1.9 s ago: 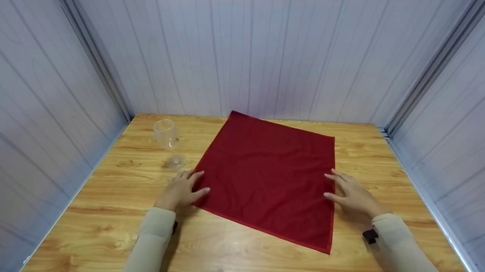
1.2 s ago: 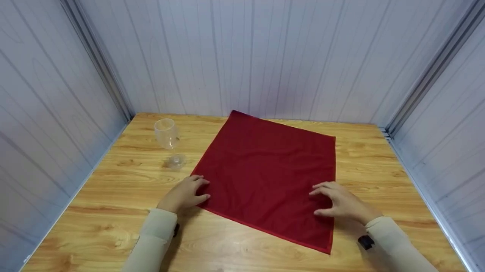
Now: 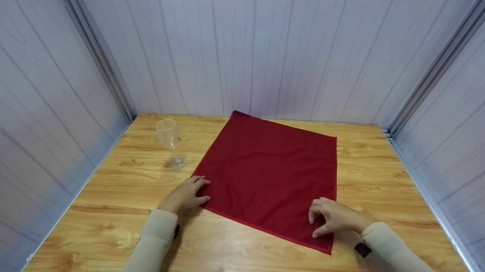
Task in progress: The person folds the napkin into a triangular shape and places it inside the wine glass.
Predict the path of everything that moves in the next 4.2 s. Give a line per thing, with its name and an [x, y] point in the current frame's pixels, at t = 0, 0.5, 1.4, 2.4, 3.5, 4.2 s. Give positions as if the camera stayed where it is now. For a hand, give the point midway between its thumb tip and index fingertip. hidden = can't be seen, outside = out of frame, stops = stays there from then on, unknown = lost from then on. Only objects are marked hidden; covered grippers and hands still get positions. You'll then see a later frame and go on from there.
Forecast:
right hand: [311, 229] [310, 226] [317, 213] [299, 185] [281, 166] [284, 167]

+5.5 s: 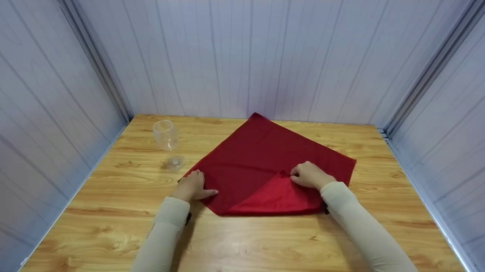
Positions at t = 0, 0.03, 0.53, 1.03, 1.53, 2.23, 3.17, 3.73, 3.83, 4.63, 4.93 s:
red cloth napkin: [267, 171] [267, 171] [268, 172] [268, 171] [268, 169] [272, 173] [277, 178] [277, 174] [277, 174] [279, 176] [279, 178]
right hand: [289, 177] [289, 177] [290, 181] [279, 169] [285, 166] [289, 174] [291, 174] [285, 157] [285, 157] [287, 164] [288, 166]

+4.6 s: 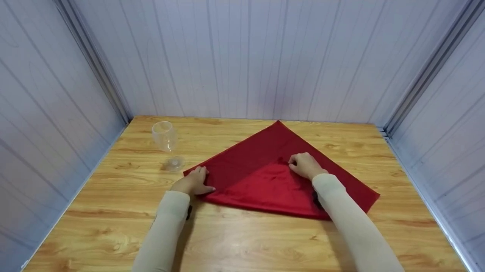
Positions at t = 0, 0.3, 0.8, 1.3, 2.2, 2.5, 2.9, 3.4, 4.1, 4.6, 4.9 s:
red cloth napkin: [278, 176] [278, 178] [278, 181] [278, 186] [278, 189] [279, 188] [279, 184] [279, 183] [280, 187] [280, 190] [280, 191]
left hand: [209, 179] [208, 183] [208, 187] [207, 192] [207, 196] [207, 195] [204, 191] [205, 191] [205, 194] stops
right hand: [287, 163] [288, 166] [288, 170] [289, 174] [290, 176] [289, 171] [287, 160] [287, 157] [287, 163] stops

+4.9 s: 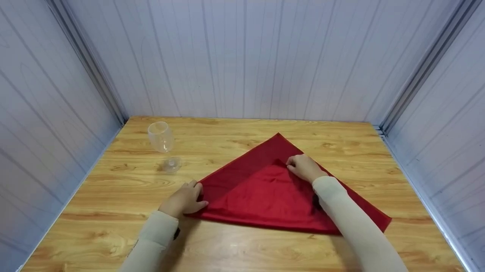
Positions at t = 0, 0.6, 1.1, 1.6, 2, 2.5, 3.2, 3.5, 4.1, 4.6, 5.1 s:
red cloth napkin: [277, 190] [277, 188] [277, 187] [277, 187] [277, 187] [277, 185] [278, 184] [278, 184] [278, 180] stops
left hand: [201, 198] [202, 197] [201, 198] [199, 201] [195, 199] [195, 192] [195, 191] [194, 191] [194, 183] stops
right hand: [284, 165] [285, 152] [287, 154] [296, 160] [297, 165] [298, 158] [304, 161] [307, 164] [308, 158] stops

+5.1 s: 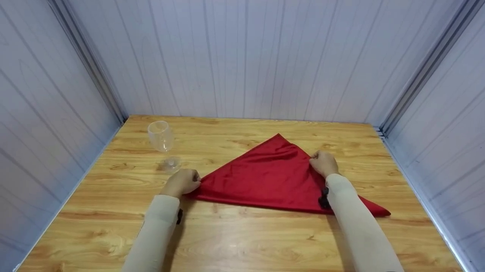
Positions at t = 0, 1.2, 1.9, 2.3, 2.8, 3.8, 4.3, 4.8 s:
left hand: [195, 182] [194, 182] [195, 180] [212, 181] [243, 188] [266, 204] [263, 198] [261, 193]
right hand: [309, 158] [311, 158] [313, 159] [309, 158] [301, 159] [296, 165] [297, 163] [297, 161]

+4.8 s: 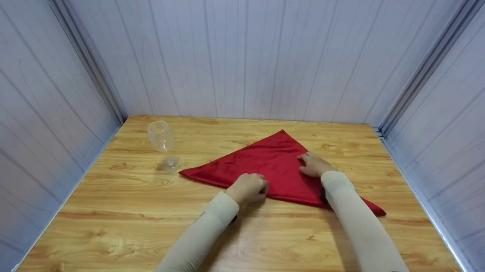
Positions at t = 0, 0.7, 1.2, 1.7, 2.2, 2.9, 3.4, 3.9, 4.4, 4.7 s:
red cloth napkin: [279, 172] [281, 166] [282, 162] [283, 163] [283, 163] [283, 162] [284, 160] [282, 159] stops
left hand: [261, 193] [256, 184] [251, 175] [259, 180] [262, 180] [259, 178] [256, 172] [252, 168] [248, 166] [247, 166]
right hand: [296, 161] [297, 159] [297, 158] [301, 156] [310, 160] [309, 160] [309, 161] stops

